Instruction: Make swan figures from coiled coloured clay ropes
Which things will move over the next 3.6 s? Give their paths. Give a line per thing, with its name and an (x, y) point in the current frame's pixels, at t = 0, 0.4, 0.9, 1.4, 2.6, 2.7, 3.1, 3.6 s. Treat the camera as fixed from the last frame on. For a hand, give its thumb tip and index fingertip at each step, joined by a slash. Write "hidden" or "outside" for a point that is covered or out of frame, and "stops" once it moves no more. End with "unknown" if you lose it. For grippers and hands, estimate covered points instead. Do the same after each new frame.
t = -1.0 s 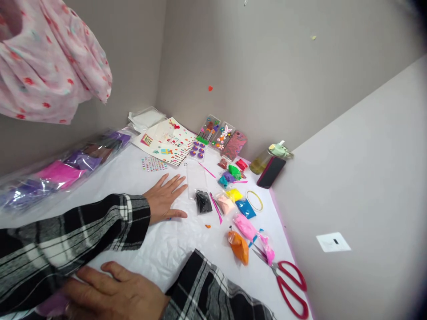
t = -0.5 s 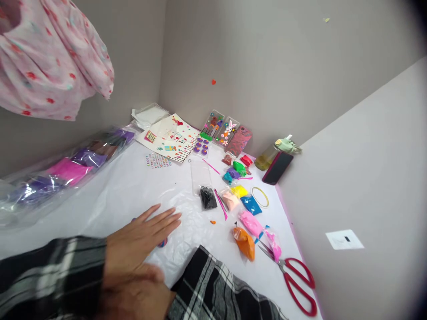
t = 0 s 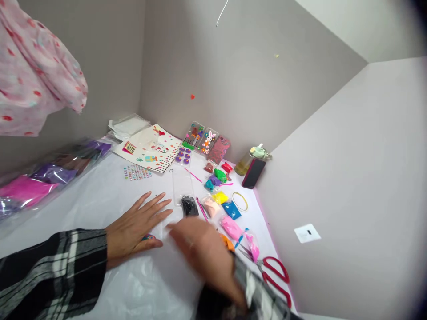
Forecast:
multicoloured clay rope: (149, 238) (149, 237) (149, 237) (149, 237) hidden hidden (136, 215) (140, 212)
left hand: (164, 241)/(172, 215) (154, 221)/(165, 219) (153, 221)/(163, 221) (152, 218)/(161, 220) (99, 165)/(112, 171) (104, 167)/(115, 173) (101, 166)/(114, 173) (96, 163)/(109, 172)
right hand: (174, 231)/(172, 232) (230, 180)/(233, 177) (228, 180)/(231, 177) (229, 171)/(231, 169) (106, 238)/(115, 199) (94, 253)/(108, 206) (108, 232)/(124, 194) (113, 224)/(131, 191)

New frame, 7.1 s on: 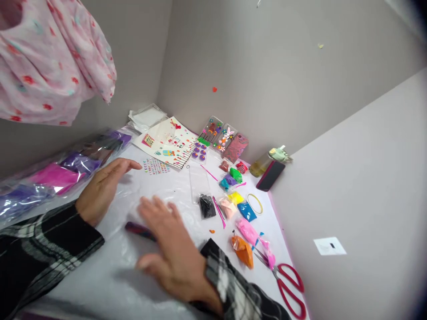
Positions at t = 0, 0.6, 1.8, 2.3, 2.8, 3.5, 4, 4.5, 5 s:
multicoloured clay rope: (143, 232) (169, 222) (149, 249) (153, 239) (153, 239) (153, 239) (154, 239) (161, 224) (154, 245)
orange clay packet: (242, 250) (242, 250) (242, 250) (242, 251) (242, 252) (239, 267) (245, 246) (254, 251) (254, 251)
small orange clay scrap: (212, 231) (212, 231) hidden (234, 268) (235, 252) hidden hidden hidden hidden
left hand: (133, 169)/(145, 169) (180, 231)/(184, 193) (150, 315)/(167, 243) (240, 266)/(229, 265) (236, 252)/(234, 252) (219, 273)/(235, 272) (183, 270)/(190, 222) (192, 253)/(195, 211) (174, 319)/(193, 251)
right hand: (126, 282)/(137, 211) (215, 224)/(213, 222) (267, 249)/(264, 254) (232, 266)/(231, 267) (244, 257)/(238, 245) (234, 268)/(228, 257) (250, 252)/(240, 233) (222, 254)/(215, 234) (230, 244)/(222, 231)

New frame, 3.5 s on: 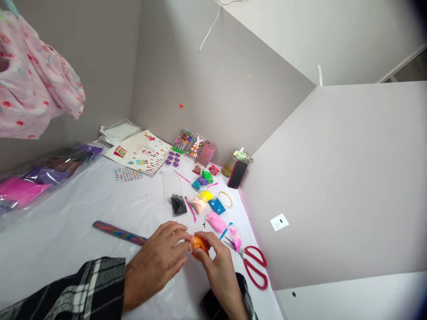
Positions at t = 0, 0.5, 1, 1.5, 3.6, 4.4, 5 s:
multicoloured clay rope: (121, 233) (123, 235) (133, 225) (124, 243) (110, 263) (119, 251) (115, 267)
orange clay packet: (199, 244) (209, 230) (217, 233) stops
left hand: (182, 253)/(196, 250) (153, 261)/(159, 217) (164, 248)/(167, 211) (145, 310)/(163, 245) outside/(152, 265) outside/(165, 258) outside/(143, 241)
right hand: (196, 247)/(191, 239) (214, 236)/(205, 222) (185, 236)/(178, 221) (193, 229)/(187, 220) (191, 234)/(183, 232) stops

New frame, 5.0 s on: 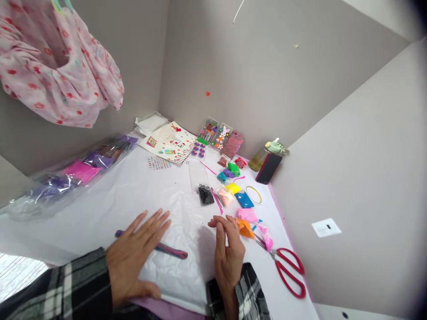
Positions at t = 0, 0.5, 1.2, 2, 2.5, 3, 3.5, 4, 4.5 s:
multicoloured clay rope: (152, 244) (162, 229) (159, 233) hidden hidden (162, 222) (157, 224) (164, 228) (163, 231)
left hand: (163, 305)/(175, 226) (171, 245)/(181, 205) (142, 219)/(148, 219) (103, 199)/(110, 187) (100, 200)/(110, 189) (101, 200)/(111, 191) (98, 201)/(110, 191) (95, 199)/(106, 189) (94, 200)/(106, 189)
right hand: (220, 227)/(213, 222) (219, 227)/(213, 221) (181, 243)/(175, 239) (101, 262)/(122, 209) (125, 237)/(140, 199) (135, 246)/(146, 203) (142, 228)/(154, 189) (126, 210)/(136, 183) (115, 220)/(129, 188)

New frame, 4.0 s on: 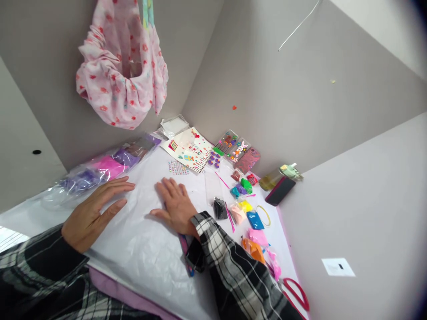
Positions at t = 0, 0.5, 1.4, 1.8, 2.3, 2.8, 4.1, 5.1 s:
multicoloured clay rope: (181, 238) (181, 242) (180, 237) (179, 235) (197, 232) (192, 240) (183, 248) (183, 243)
left hand: (124, 200)/(134, 190) (123, 201)/(133, 190) (125, 200)/(133, 192) (125, 201)/(134, 193) (169, 241)/(184, 209) (175, 211)/(179, 215) (151, 301)/(176, 227) (190, 291)/(202, 229)
right hand: (147, 214)/(157, 185) (138, 223)/(151, 190) (153, 234)/(162, 199) (133, 259)/(144, 213) (206, 235)/(213, 200) (166, 265)/(183, 218) (178, 288)/(197, 240) (232, 250)/(243, 220)

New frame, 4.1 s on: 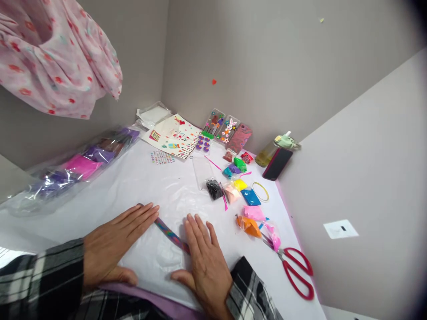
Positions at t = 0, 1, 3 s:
left hand: (140, 287)/(159, 215) (181, 273)/(191, 213) unknown
right hand: (167, 272)/(184, 224) (219, 228)/(229, 198) (91, 242)/(87, 229)

